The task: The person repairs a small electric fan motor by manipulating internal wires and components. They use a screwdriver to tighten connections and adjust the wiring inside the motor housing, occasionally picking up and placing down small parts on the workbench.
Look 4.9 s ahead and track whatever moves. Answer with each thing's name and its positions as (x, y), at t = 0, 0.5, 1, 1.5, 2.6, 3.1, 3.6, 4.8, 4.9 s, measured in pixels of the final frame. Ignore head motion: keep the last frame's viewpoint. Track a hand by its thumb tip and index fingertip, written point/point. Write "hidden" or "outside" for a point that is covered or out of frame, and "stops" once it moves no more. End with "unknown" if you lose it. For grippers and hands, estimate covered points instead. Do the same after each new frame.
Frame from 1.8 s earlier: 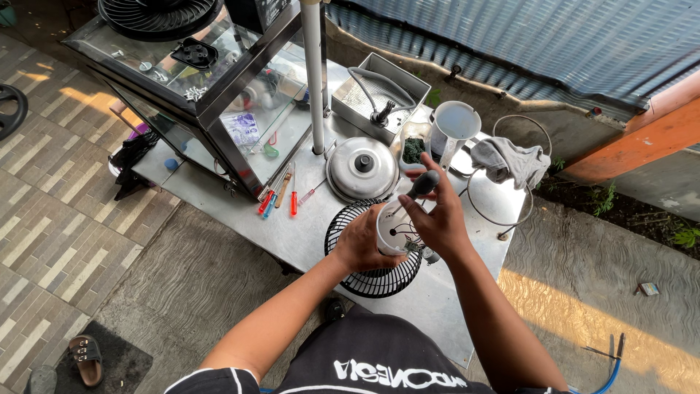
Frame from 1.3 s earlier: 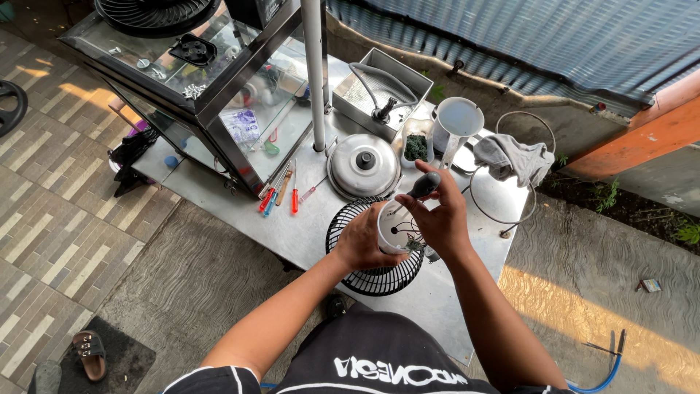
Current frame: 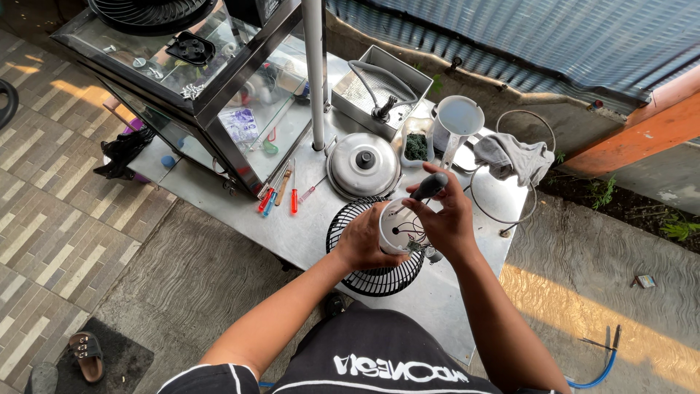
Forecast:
small fan with white motor housing and black grille: (394, 234) (394, 233) (398, 231) (403, 228) (430, 215) stops
screwdriver with dark gray handle: (423, 192) (445, 195) (490, 207) (473, 222) (440, 281) stops
small metal screw: hidden hidden (425, 206) (403, 222) (414, 263) (330, 245) (240, 171) hidden hidden
left hand: (408, 259)/(392, 201) (407, 261)/(392, 202) (402, 264)/(387, 199) (393, 241)/(387, 208) (407, 267)/(411, 261) (330, 249)/(328, 245) (234, 177)/(228, 169) (192, 108)/(187, 100) (193, 108)/(186, 101)
right hand: (406, 203)/(423, 168) (432, 200)/(463, 163) (495, 205)/(518, 185) (485, 217)/(506, 191) (460, 252)/(470, 245) (371, 234)/(367, 225) (251, 175)/(244, 167) (230, 103)/(226, 95) (240, 108)/(237, 99)

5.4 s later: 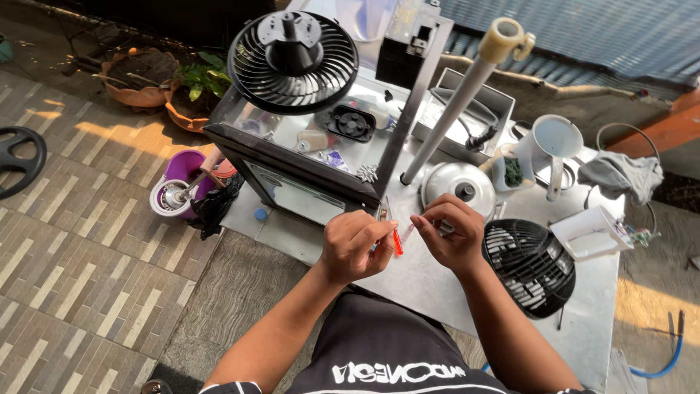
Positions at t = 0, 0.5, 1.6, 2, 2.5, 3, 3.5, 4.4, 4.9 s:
small fan with white motor housing and black grille: (558, 250) (558, 250) (562, 247) (550, 246) (561, 268) (563, 287) (529, 282) (533, 286) (534, 286)
screwdriver with dark gray handle: (561, 317) (561, 317) (537, 287) (542, 288) (622, 269) (618, 266) (578, 271) (613, 282) (612, 282)
left hand: (391, 227)/(393, 223) (444, 255)/(451, 252) (587, 280)/(593, 249) (582, 272)/(565, 218) (579, 291)/(586, 242) (581, 311)/(590, 270) (562, 310)/(548, 260) (559, 307)/(561, 266) (559, 311)/(560, 266)
right hand: (413, 217)/(424, 220) (468, 253)/(480, 260) (539, 284)/(552, 282) (551, 279)/(546, 278) (645, 271)/(638, 258) (641, 266)/(632, 254) (602, 277)/(596, 262) (614, 288)/(627, 274) (609, 288)/(623, 273)

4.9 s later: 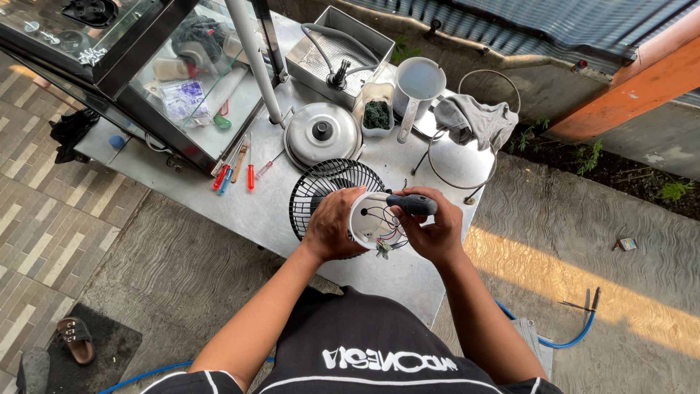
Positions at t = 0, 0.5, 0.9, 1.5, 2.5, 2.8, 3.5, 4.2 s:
left hand: (377, 240)/(362, 189) (376, 241)/(368, 189) (381, 243)/(372, 190) (379, 241)/(370, 190) (381, 242)/(376, 192) (382, 243)/(378, 194) (373, 236)/(362, 186) (380, 244)/(373, 193)
right hand: (391, 207)/(404, 192) (387, 209)/(405, 191) (393, 210)/(414, 172) (385, 215)/(402, 193) (395, 224)/(404, 192) (405, 212)/(409, 192) (405, 213)/(410, 185) (402, 206)/(406, 187)

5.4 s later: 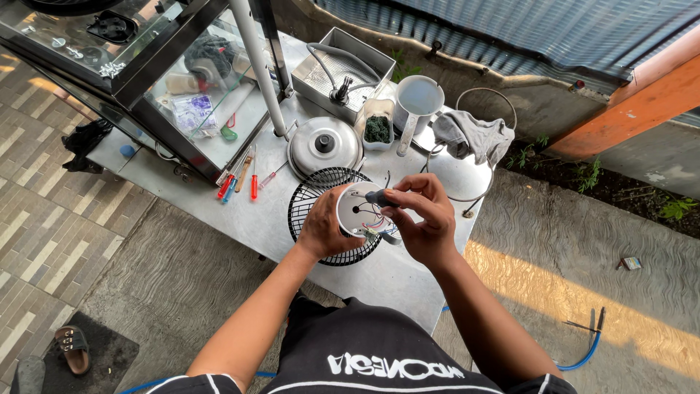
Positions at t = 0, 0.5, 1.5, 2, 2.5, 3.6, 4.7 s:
small fan with white motor housing and black grille: (353, 212) (354, 210) (369, 222) (369, 223) (372, 226) (411, 232) (387, 223)
screwdriver with dark gray handle: (377, 197) (379, 193) (398, 201) (408, 215) (421, 225) (480, 237) (435, 237)
small metal screw: hidden hidden hidden hidden hidden (425, 223) (384, 208)
left hand: (368, 240)/(350, 186) (372, 238)/(350, 184) (379, 249)/(372, 198) (376, 250)/(371, 198) (379, 252)/(375, 202) (423, 230)/(433, 214) (381, 218)/(389, 203)
right hand: (383, 207)/(385, 188) (391, 203)/(389, 184) (385, 210)/(398, 176) (390, 219)/(412, 185) (412, 231)/(433, 201) (494, 239)/(504, 223) (432, 253)/(450, 244)

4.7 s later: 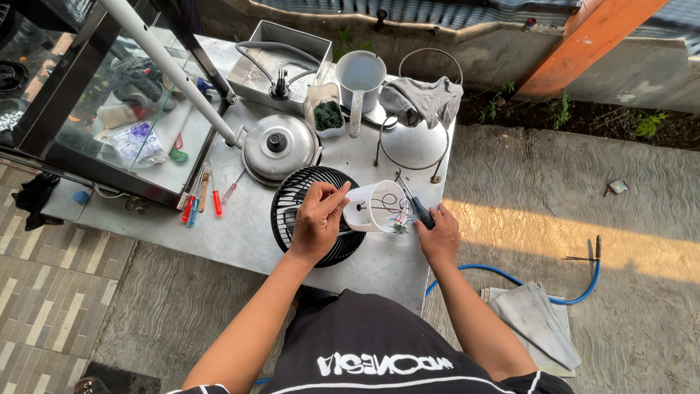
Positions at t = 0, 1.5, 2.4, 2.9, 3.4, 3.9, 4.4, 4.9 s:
small fan with white motor housing and black grille: (355, 211) (355, 211) (355, 211) (355, 211) (367, 199) (385, 205) (370, 208) (328, 204)
screwdriver with dark gray handle: (417, 206) (423, 183) (423, 183) (423, 183) (423, 183) (427, 199) (445, 192) (424, 187)
small metal screw: (348, 190) (125, 158) hidden hidden hidden hidden hidden hidden
left hand: (348, 201)/(351, 184) (119, 166)/(136, 167) (77, 154)/(81, 168) (195, 187)/(187, 185) (367, 208)/(368, 170) (407, 233)/(395, 169) (389, 231)/(383, 177) (320, 209)/(325, 165)
right hand: (416, 222)/(432, 210) (137, 166)/(119, 158) (116, 121)/(95, 108) (235, 160)/(228, 154) (458, 201)/(459, 192) (431, 218)/(444, 204) (451, 192)/(456, 186) (454, 183)/(450, 167)

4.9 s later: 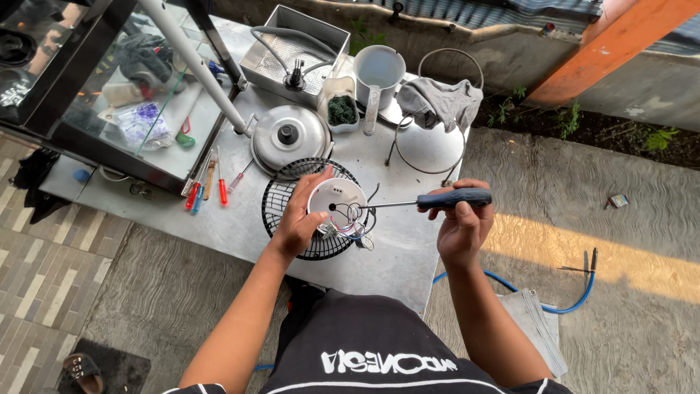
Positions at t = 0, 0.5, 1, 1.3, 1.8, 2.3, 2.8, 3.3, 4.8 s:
small fan with white motor housing and black grille: (330, 208) (336, 218) (334, 212) (334, 208) (324, 197) (338, 207) (344, 201) (351, 208) (356, 210)
screwdriver with dark gray handle: (431, 201) (374, 204) (367, 204) (368, 198) (362, 199) (366, 190) (377, 193) (383, 204) (392, 193)
left hand: (323, 216)/(331, 170) (324, 202)/(319, 201) (326, 175)/(320, 188) (311, 172)/(306, 189) (340, 224)/(328, 194) (342, 247)/(325, 205) (356, 233)/(327, 197) (360, 240)/(337, 182) (367, 239)/(353, 183)
right hand: (463, 201)/(460, 184) (380, 210)/(387, 190) (364, 210)/(373, 189) (367, 204)/(377, 184) (358, 207)/(371, 187) (364, 199)/(376, 175) (372, 199)/(389, 178) (374, 211)/(398, 191) (383, 200)/(405, 182)

